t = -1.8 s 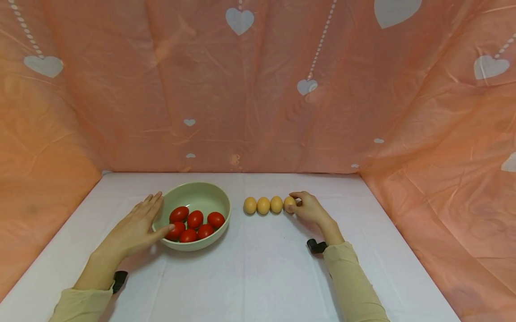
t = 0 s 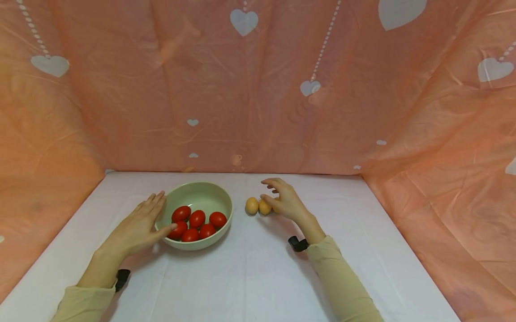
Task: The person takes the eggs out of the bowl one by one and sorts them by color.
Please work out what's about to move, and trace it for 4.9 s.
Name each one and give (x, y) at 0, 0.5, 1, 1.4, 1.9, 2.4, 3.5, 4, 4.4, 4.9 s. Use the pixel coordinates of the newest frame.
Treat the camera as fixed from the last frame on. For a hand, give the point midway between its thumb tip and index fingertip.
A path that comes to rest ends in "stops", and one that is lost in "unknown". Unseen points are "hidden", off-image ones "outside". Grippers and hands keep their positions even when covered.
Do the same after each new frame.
red egg: (198, 219) (198, 219) (198, 219) (198, 219) (196, 218) (195, 218) (197, 211) (215, 199) (234, 194) (265, 192)
right hand: (258, 189) (227, 194) (203, 205) (194, 212) (189, 217) (189, 219) (191, 211) (210, 200) (230, 194) (262, 193)

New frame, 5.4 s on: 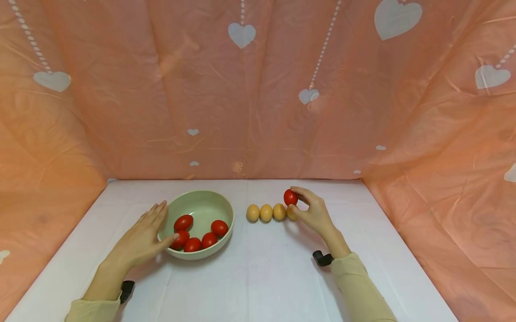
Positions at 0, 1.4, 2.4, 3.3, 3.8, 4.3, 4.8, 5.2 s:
red egg: (290, 198) (306, 211) (305, 210) (312, 214) (286, 224) (257, 237) stops
right hand: (288, 198) (303, 211) (287, 195) (304, 211) (280, 225) (249, 240) stops

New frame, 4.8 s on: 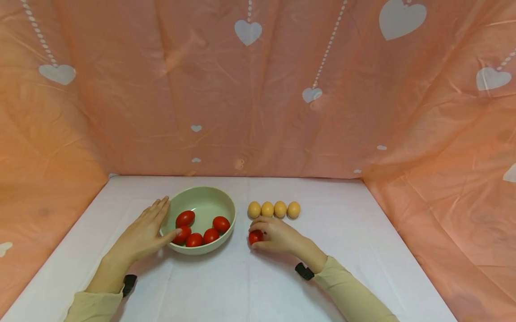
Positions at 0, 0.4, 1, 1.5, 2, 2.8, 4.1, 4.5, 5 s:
red egg: (221, 224) (221, 224) (221, 224) (221, 224) (220, 224) (218, 219) (261, 203) (275, 217) (276, 229)
right hand: (248, 241) (249, 238) (224, 218) (213, 222) (214, 227) (212, 222) (256, 203) (269, 218) (269, 230)

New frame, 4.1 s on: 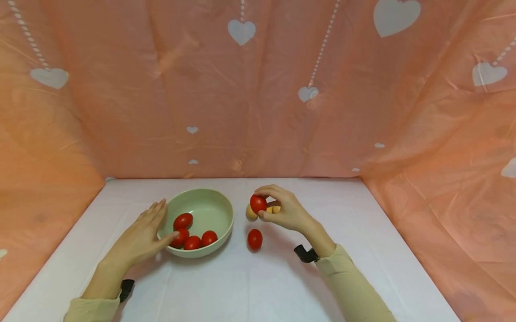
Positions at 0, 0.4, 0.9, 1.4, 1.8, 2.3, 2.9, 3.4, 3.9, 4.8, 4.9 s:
red egg: (258, 204) (273, 218) (273, 230) (271, 236) stops
right hand: (253, 205) (267, 219) (268, 231) (266, 236) (266, 238) (267, 237) (261, 227) (229, 221) (201, 224) (176, 216) (175, 218)

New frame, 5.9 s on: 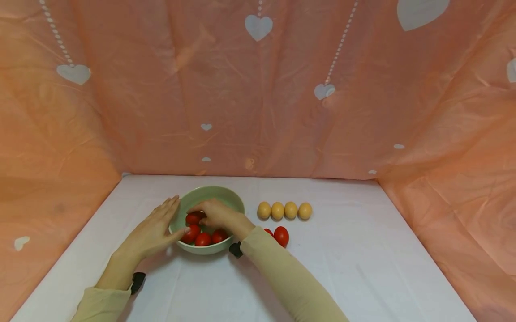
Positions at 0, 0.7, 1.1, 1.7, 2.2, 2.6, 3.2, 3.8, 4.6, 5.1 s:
red egg: (195, 218) (203, 208) (215, 202) (239, 199) (266, 201) (288, 203) (302, 223) (299, 235) stops
right hand: (191, 218) (196, 208) (207, 202) (232, 198) (260, 201) (281, 202) (293, 219) (291, 232) (289, 232) (279, 218)

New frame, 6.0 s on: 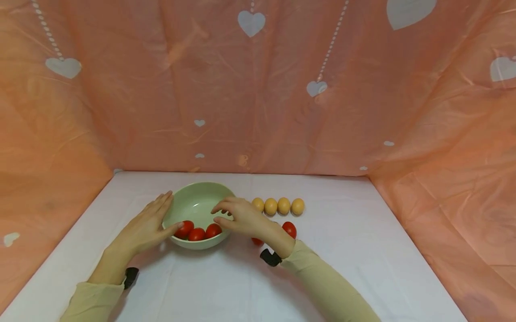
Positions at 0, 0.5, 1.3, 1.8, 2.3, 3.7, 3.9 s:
red egg: (213, 231) (213, 231) (213, 229) (211, 225) (214, 212) (295, 206) (303, 211)
right hand: (211, 217) (202, 226) (203, 230) (202, 225) (207, 212) (288, 205) (296, 209)

